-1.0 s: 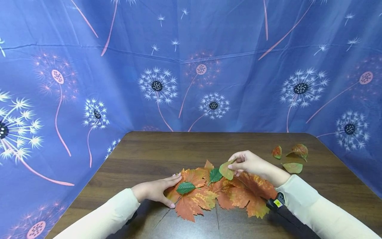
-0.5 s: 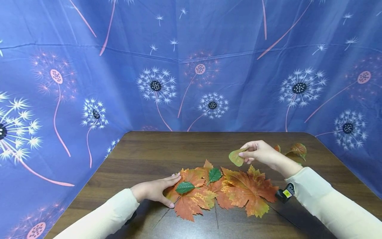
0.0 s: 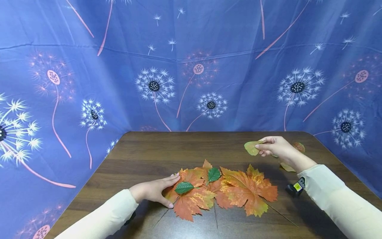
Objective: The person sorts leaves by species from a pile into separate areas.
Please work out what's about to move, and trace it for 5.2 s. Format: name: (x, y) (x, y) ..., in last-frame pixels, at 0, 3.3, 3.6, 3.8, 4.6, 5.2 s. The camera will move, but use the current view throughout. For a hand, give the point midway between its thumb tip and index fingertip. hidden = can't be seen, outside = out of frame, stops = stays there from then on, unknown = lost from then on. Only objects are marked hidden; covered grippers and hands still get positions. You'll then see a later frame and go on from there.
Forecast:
yellow-green oval leaf: (252, 148) hidden (305, 163) stops

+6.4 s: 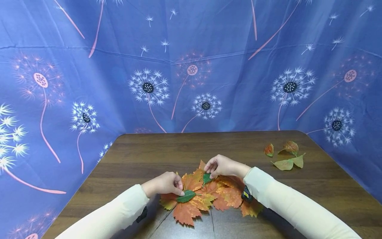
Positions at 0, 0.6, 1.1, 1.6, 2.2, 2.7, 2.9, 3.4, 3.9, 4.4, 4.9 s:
small dark green leaf: (186, 197) (187, 196) (187, 196) (187, 195) (189, 194) (194, 182) (196, 177) (203, 159) (214, 148) (222, 145) (227, 145)
small dark green leaf: (208, 179) (210, 181) (208, 181) (208, 182) (208, 181) (213, 175) (215, 169) (221, 153) (231, 144) (238, 139) (240, 144)
left hand: (185, 196) (184, 198) (184, 197) (184, 197) (185, 193) (192, 185) (195, 179) (202, 162) (214, 151) (222, 148) (228, 148)
right hand: (212, 176) (217, 182) (217, 182) (213, 182) (216, 181) (221, 176) (223, 170) (229, 157) (238, 148) (246, 144) (248, 149)

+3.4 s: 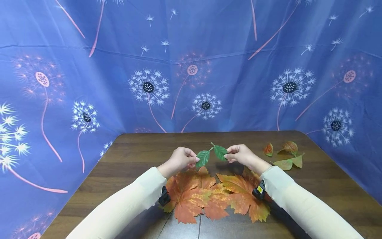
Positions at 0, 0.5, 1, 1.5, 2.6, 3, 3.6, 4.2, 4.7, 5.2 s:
small dark green leaf: (203, 158) (214, 147) (221, 145) (227, 144) (229, 149) stops
small dark green leaf: (220, 153) (230, 143) (238, 139) (239, 144) (239, 147) stops
left hand: (202, 162) (214, 151) (222, 148) (228, 147) (228, 151) (229, 151) (227, 151) (228, 151) (226, 150) (225, 150)
right hand: (228, 156) (238, 148) (245, 143) (248, 149) (248, 151) (246, 151) (247, 151) (248, 151) (246, 150) (250, 149)

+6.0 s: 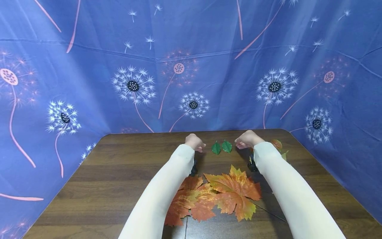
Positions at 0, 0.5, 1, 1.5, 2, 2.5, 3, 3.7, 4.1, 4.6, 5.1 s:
large orange maple leaf: (235, 192) (235, 192) (235, 192) (235, 192) (235, 192) (235, 192) (235, 192) (235, 192) (233, 191) (226, 178) (221, 169)
left hand: (206, 144) (197, 148) (184, 157) (175, 168) (168, 186) (167, 201) (165, 206) stops
right hand: (240, 143) (237, 143) (236, 148) (241, 161) (258, 187) (270, 207) (276, 214) (276, 222) (273, 221) (264, 205) (255, 196)

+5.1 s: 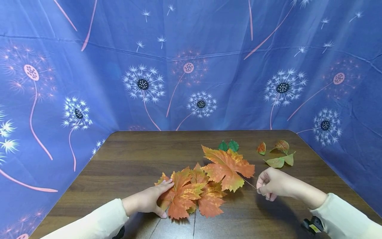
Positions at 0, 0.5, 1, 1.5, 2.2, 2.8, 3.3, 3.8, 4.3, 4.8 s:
large orange maple leaf: (228, 167) (223, 161) (218, 152) (214, 147) (208, 143) (202, 140) (193, 138) (192, 136) (187, 136) (183, 135)
right hand: (264, 194) (257, 186) (248, 178) (242, 171) (236, 166) (228, 163) (217, 159) (215, 157) (209, 156) (204, 155)

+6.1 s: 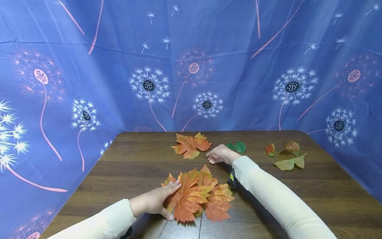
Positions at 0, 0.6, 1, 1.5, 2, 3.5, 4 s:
left hand: (180, 204) (180, 202) (180, 203) (180, 203) (179, 203) (174, 191) (173, 195)
right hand: (211, 157) (221, 160) (225, 164) (228, 173) (225, 190) (224, 185) (221, 190)

